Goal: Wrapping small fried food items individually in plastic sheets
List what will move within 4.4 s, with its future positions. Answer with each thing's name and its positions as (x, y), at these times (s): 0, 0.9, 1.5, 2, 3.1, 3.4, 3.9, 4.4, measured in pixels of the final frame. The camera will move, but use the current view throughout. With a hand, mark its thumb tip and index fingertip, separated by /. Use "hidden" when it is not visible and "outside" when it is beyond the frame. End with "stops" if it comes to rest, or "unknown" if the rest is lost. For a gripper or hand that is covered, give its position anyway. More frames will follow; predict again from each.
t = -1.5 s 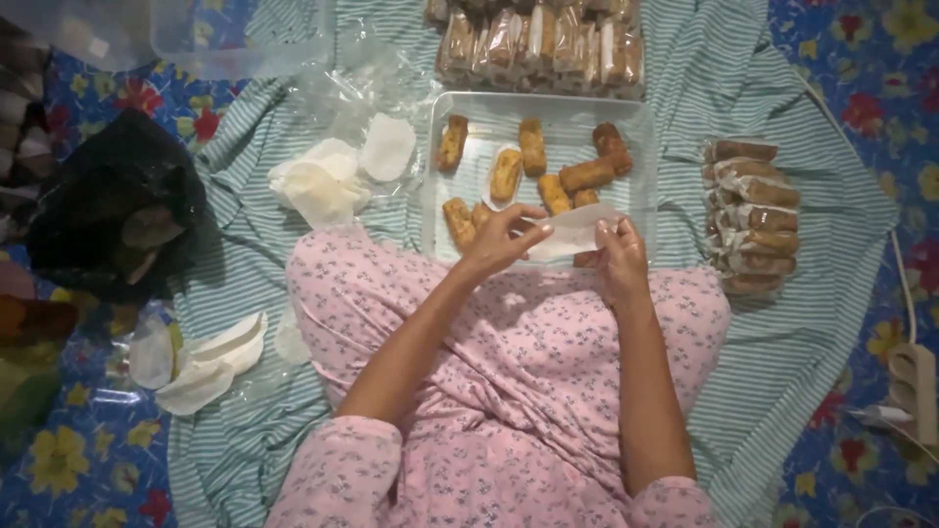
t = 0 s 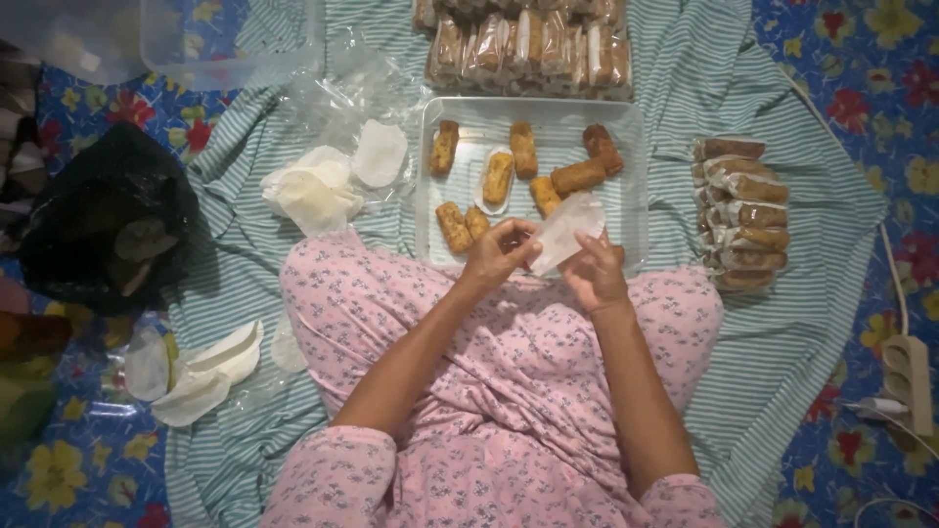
white oval wrapping sheet: (566, 233) (574, 231) (569, 230) (568, 231) (529, 220) (515, 222) (508, 227) (516, 221)
golden fried roll on white liner: (497, 177) (497, 177) (494, 175) (498, 177) (483, 169) (486, 157) (486, 163) (451, 153)
left hand: (542, 245)/(537, 226) (513, 193)/(471, 148) (499, 192)/(479, 176) (507, 193)/(494, 173) (496, 190)/(478, 172) (490, 166)/(474, 156) (491, 175)/(474, 157) (378, 175)/(321, 156)
right hand: (574, 228)/(579, 207) (567, 243)/(587, 198) (565, 250)/(583, 203) (567, 250)/(585, 202) (521, 223)/(528, 192) (525, 225)/(530, 203) (515, 229)/(517, 210) (531, 213)/(529, 198)

